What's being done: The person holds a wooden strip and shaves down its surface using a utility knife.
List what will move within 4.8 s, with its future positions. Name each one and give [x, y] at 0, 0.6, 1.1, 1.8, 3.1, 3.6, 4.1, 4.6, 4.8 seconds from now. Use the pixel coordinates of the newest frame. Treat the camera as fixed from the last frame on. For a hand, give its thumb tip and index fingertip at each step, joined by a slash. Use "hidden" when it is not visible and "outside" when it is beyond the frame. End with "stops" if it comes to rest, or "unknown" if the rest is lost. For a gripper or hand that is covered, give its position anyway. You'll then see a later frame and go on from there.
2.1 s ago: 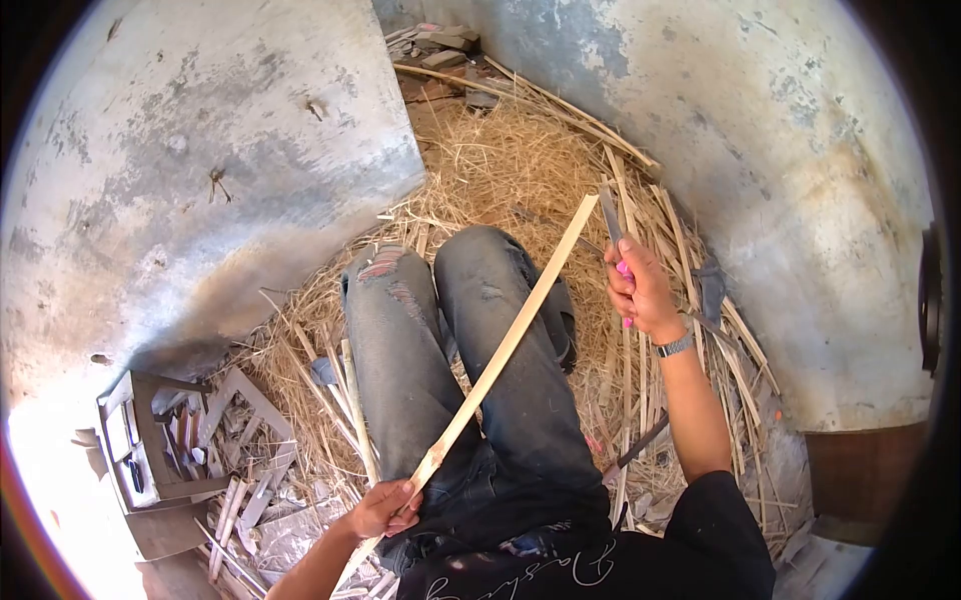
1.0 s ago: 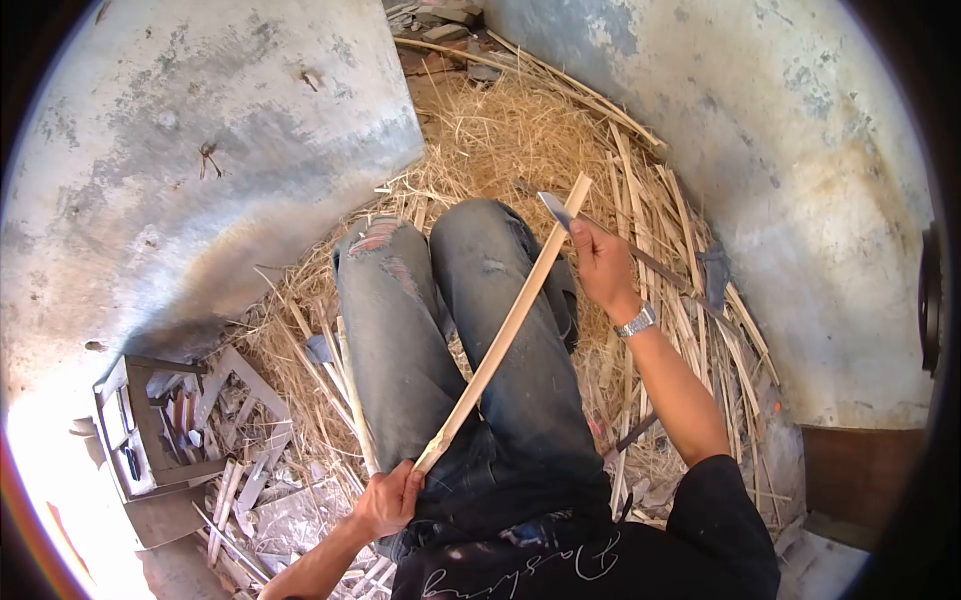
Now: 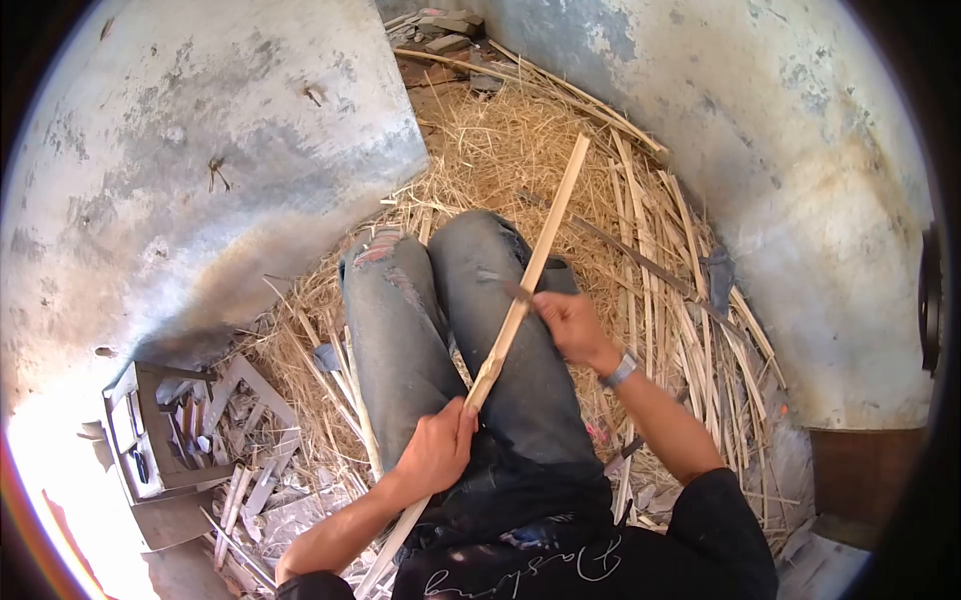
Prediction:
long pale wooden strip: [491, 367] [500, 354] [497, 356] [79, 214] [484, 337] [440, 318] [422, 313] stops
pink-handled utility knife: [526, 297] [580, 204] [529, 288] [632, 288] [622, 234] [597, 236] [650, 360] [769, 322] [778, 330]
thin wood sliver: hidden hidden hidden hidden hidden [524, 269] [520, 368] [550, 333] [554, 327]
left hand: [470, 408]/[468, 428] [483, 389]/[479, 409] [484, 392]/[479, 403] [106, 284]/[131, 276] [407, 430]/[361, 393] [396, 423]/[375, 402] [393, 411]/[378, 392] [402, 401]/[384, 377] [402, 386]/[382, 362]
right hand: [545, 289]/[541, 301] [588, 211]/[587, 227] [541, 282]/[542, 299] [610, 305]/[603, 294] [580, 227]/[566, 214] [557, 231]/[548, 238] [604, 362]/[600, 367] [734, 318]/[725, 326] [749, 317]/[740, 329]

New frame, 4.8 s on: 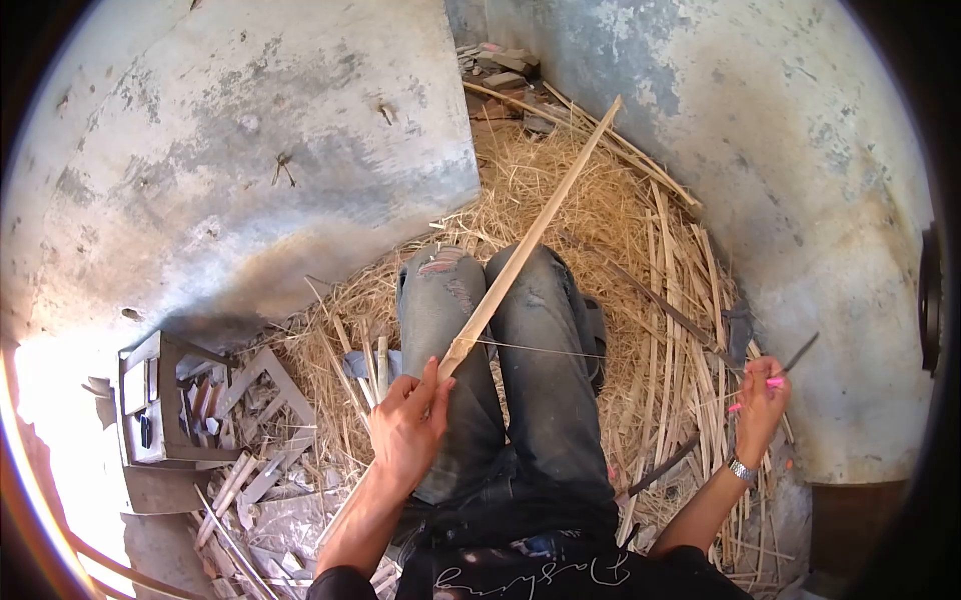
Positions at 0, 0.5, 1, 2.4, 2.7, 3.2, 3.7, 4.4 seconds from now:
long pale wooden strip: [480, 318] [472, 312] [489, 359] [487, 366] [490, 365] [501, 369] [509, 372] [546, 358]
pink-handled utility knife: [785, 371] [787, 390] [647, 276] [621, 250] [630, 242] [599, 281] [621, 251] [551, 377]
left hand: [450, 385]/[435, 362] [424, 389]/[411, 365] [394, 454]/[385, 429] [396, 452]/[392, 432] [414, 447]/[408, 426] [434, 444]/[426, 421] [458, 445]/[446, 421] [508, 421]/[493, 398]
right hand: [760, 357]/[751, 369] [782, 388]/[813, 389] [656, 289]/[645, 295] [626, 264]/[621, 281] [626, 264]/[619, 283] [612, 280]/[607, 294] [619, 268]/[617, 288] [570, 377]/[579, 389]

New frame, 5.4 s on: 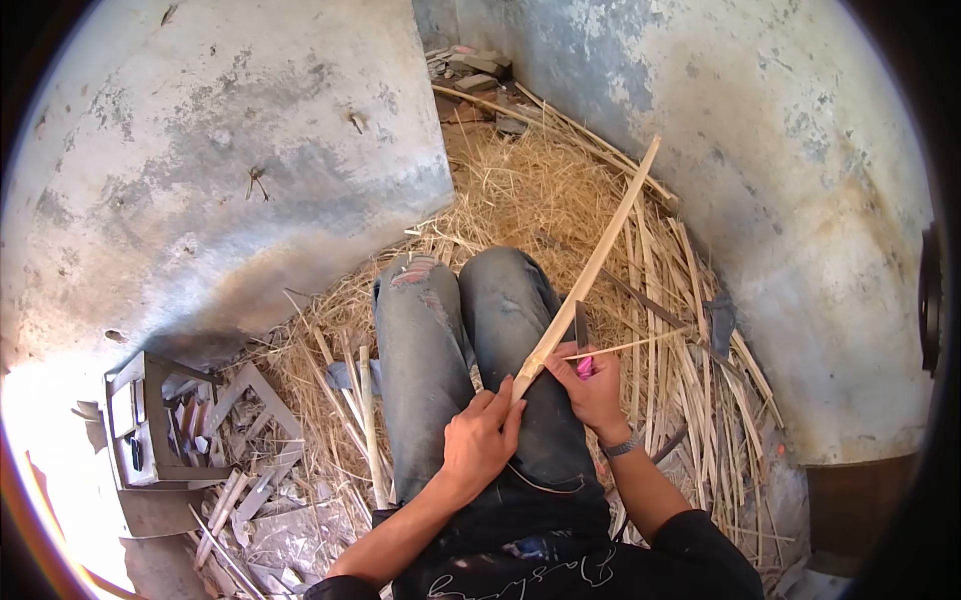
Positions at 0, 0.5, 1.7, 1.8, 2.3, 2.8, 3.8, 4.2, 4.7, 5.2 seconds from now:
long pale wooden strip: [547, 345] [531, 341] [542, 350] [544, 364] [507, 395] [508, 393] [537, 352] [540, 351] [541, 350] [550, 359]
pink-handled utility knife: [583, 345] [696, 344] [764, 380] [760, 382] [625, 258] [623, 251] [574, 314] [547, 342] [536, 394] [551, 378]
thin wood sliver: [626, 345] [714, 357] [764, 376] [763, 384] hidden hidden hidden hidden hidden hidden
left hand: [520, 404]/[509, 380] [507, 389]/[504, 375] [500, 413]/[502, 392] [491, 433]/[490, 405] [434, 478]/[435, 453] [438, 476]/[437, 457] [505, 421]/[501, 401] [508, 413]/[505, 392] [508, 412]/[502, 394] [511, 423]/[506, 393]
right hand: [545, 368]/[548, 352] [658, 348]/[653, 349] [748, 381]/[762, 368] [750, 377]/[766, 366] [639, 268]/[631, 278] [627, 265]/[621, 283] [585, 313]/[585, 325] [560, 348]/[559, 355] [548, 378]/[562, 409] [540, 395]/[547, 388]

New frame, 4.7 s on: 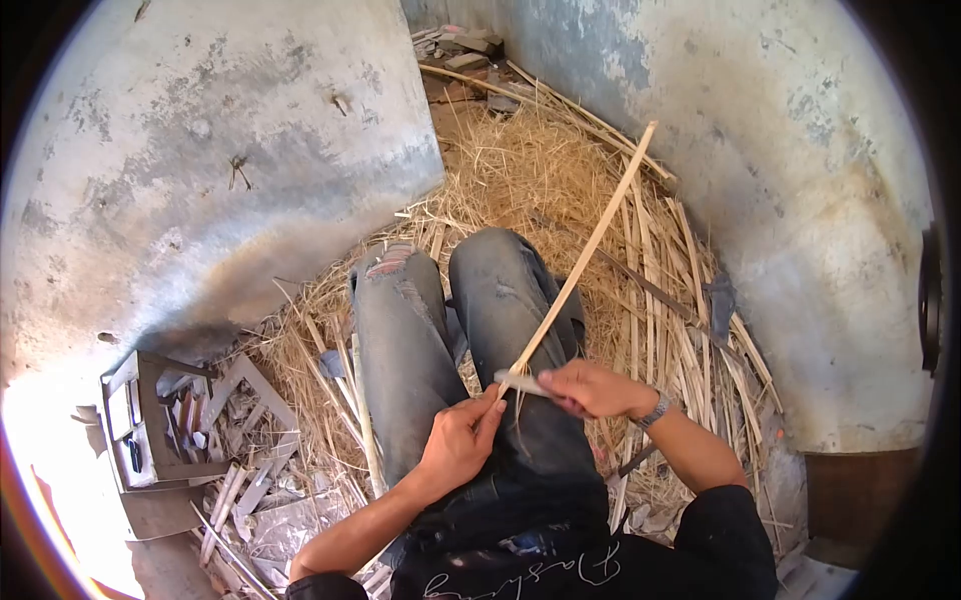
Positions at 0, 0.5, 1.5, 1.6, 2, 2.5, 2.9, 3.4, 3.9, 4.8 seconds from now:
long pale wooden strip: [536, 339] [545, 349] [502, 387] [497, 389] [477, 391] [468, 392] [468, 391] [472, 387] [476, 378] [474, 377]
pink-handled utility knife: [532, 385] [546, 369] [648, 216] [651, 203] [672, 224] [648, 234] [636, 239] [625, 247] [619, 248] [574, 305]
left hand: [501, 406]/[496, 386] [505, 416]/[500, 384] [436, 470]/[431, 441] [423, 474]/[419, 445] [394, 481]/[391, 454] [375, 486]/[372, 460] [375, 485]/[374, 459] [378, 481]/[376, 455] [388, 475]/[385, 449] [396, 469]/[392, 442]
right hand: [544, 369]/[559, 401] [535, 388]/[543, 380] [650, 224]/[651, 245] [654, 214]/[654, 237] [677, 230]/[665, 243] [650, 241]/[654, 262] [642, 244]/[641, 259] [631, 252]/[628, 268] [616, 264]/[613, 273] [582, 299]/[580, 310]

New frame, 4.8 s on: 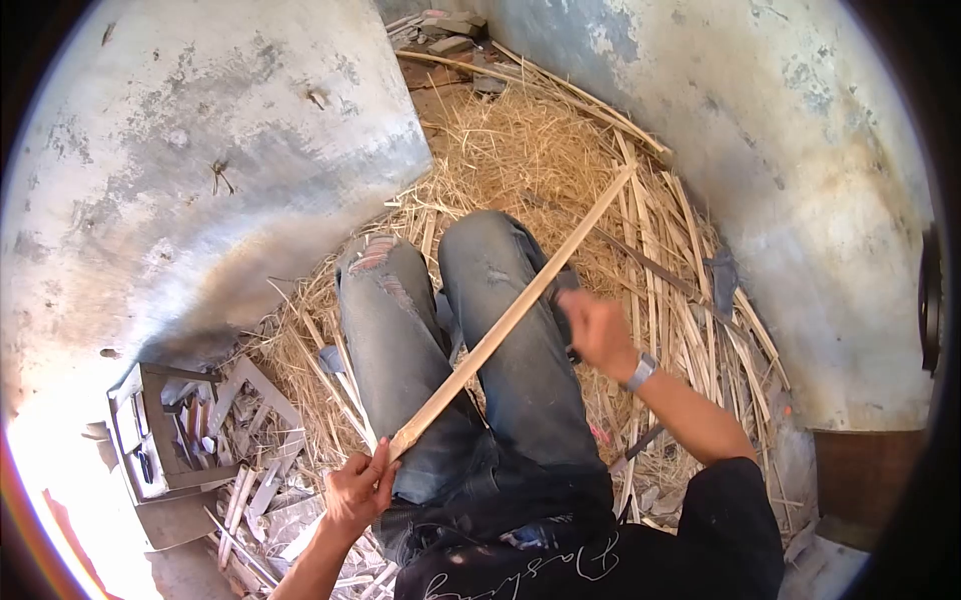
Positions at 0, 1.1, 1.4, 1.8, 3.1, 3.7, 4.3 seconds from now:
long pale wooden strip: [467, 369] [485, 346] [488, 355] [487, 354] [494, 340] [505, 333] [508, 333]
pink-handled utility knife: [566, 289] [571, 298] [612, 261] [588, 251] [557, 273] [543, 312] [544, 307]
left hand: [393, 466]/[386, 439] [441, 440]/[431, 407] [438, 440]/[430, 406] [437, 440]/[429, 407] [451, 430]/[441, 399] [477, 410]/[465, 379] [487, 402]/[476, 371]
right hand: [574, 283]/[573, 294] [577, 304]/[578, 317] [616, 267]/[608, 285] [590, 257]/[592, 266] [567, 292]/[555, 280] [563, 309]/[553, 300] [559, 321]/[544, 310]

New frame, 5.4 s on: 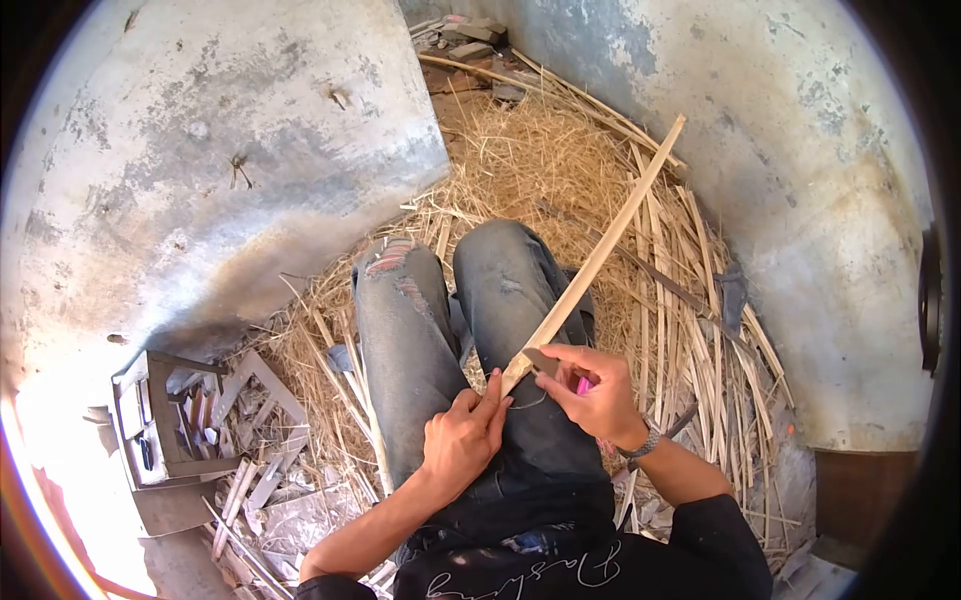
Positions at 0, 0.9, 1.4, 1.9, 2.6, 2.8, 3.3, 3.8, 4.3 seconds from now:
pink-handled utility knife: [557, 371] [583, 314] [580, 323] [549, 352] [554, 373] [556, 363] [618, 349] [554, 353] [625, 307]
right hand: [541, 384]/[544, 348] [588, 329]/[585, 304] [576, 344]/[573, 318] [563, 362]/[556, 337] [536, 383]/[535, 352] [544, 373]/[552, 370] [594, 352]/[609, 319] [537, 360]/[555, 365] [623, 306]/[626, 276]

